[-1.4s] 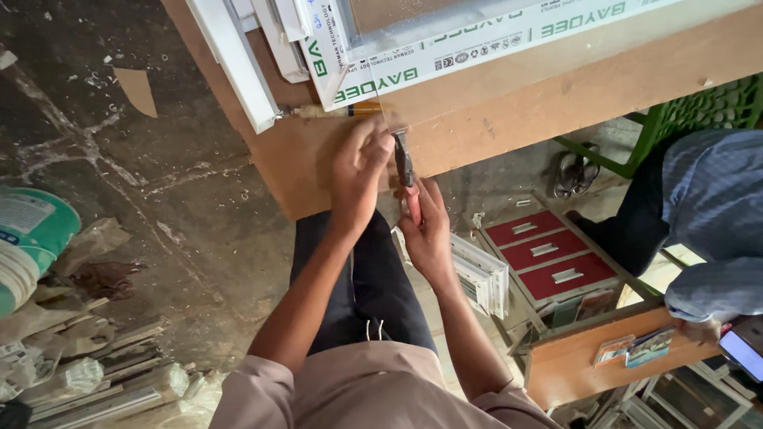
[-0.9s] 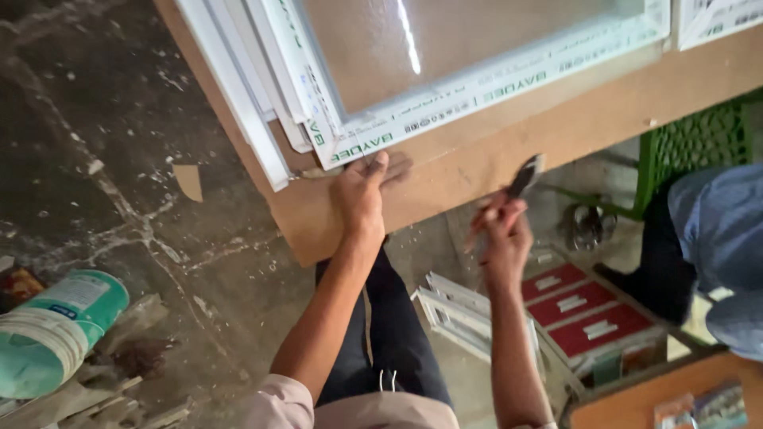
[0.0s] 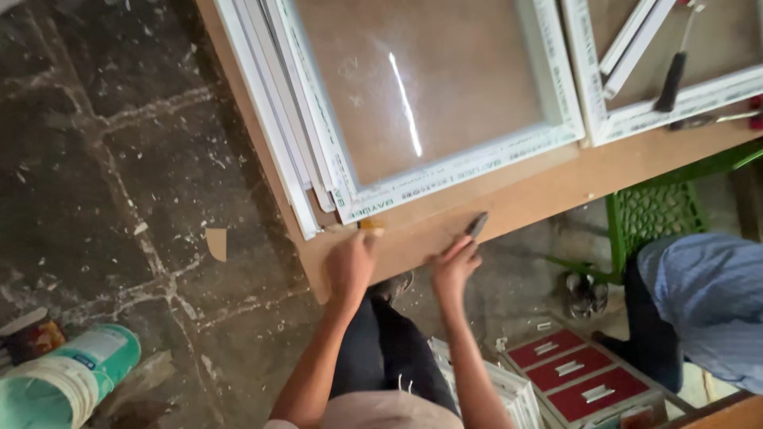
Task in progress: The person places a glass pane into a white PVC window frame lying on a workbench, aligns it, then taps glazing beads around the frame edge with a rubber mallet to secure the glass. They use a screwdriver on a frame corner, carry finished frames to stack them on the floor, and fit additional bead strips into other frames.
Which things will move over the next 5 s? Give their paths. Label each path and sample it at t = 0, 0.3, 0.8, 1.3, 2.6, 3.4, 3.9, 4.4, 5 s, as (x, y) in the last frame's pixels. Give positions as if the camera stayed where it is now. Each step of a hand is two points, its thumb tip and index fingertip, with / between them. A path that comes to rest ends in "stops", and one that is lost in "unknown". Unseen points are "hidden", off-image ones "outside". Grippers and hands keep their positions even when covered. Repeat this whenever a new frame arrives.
red-handled pliers: (463, 242) (431, 238) stops
frosted glass pane: (429, 89) (429, 89) (429, 89) (429, 89) (429, 89) (429, 89) (429, 89) (429, 89) outside
white PVC glazing bead strip: hidden (277, 75) (387, 66) (599, 34) outside (555, 53) (579, 125) (581, 121) (624, 90)
left hand: (374, 226)/(362, 237) (341, 147)/(294, 137) (395, 185)/(363, 176) (372, 204)/(372, 216) (347, 223)/(349, 245) (356, 215)/(344, 237) (354, 211)/(355, 209) (366, 199)/(368, 199) (429, 216)/(407, 178)
right hand: (435, 248)/(480, 231) (427, 247)/(439, 234) (394, 153)/(392, 128) (588, 44)/(589, 57) outside (545, 64)/(563, 64) (554, 120)/(574, 131) (550, 126)/(560, 130) (596, 128)/(607, 129)

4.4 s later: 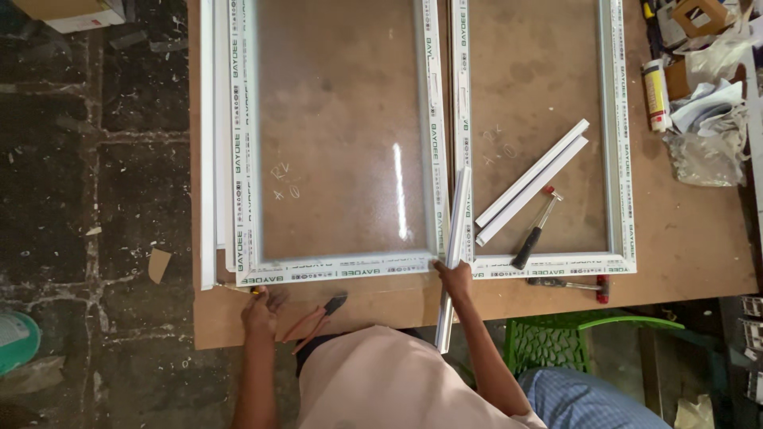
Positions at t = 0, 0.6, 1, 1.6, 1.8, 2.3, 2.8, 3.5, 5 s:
frosted glass pane: (342, 133) (351, 136) (346, 147) (341, 142) (327, 148) (306, 146) (268, 182) (257, 175) (313, 189)
white PVC glazing bead strip: (453, 260) (475, 248) (472, 241) (444, 220) (415, 208) (379, 178) (373, 156) (349, 139) (353, 124)
left hand: (264, 274)/(268, 273) (313, 301)/(301, 266) (373, 299)/(350, 274) (361, 283)/(329, 266) (344, 284)/(315, 268) (304, 304)/(281, 280) (282, 317)/(252, 292) (271, 342)/(255, 316) (307, 314)/(297, 297)
right hand: (429, 256)/(438, 261) (452, 270)/(460, 273) (448, 273)/(457, 277) (414, 270)/(424, 275) (386, 272)/(398, 277) (382, 238)/(380, 239) (363, 160)/(369, 145) (334, 141)/(332, 128) (352, 158)/(343, 140)

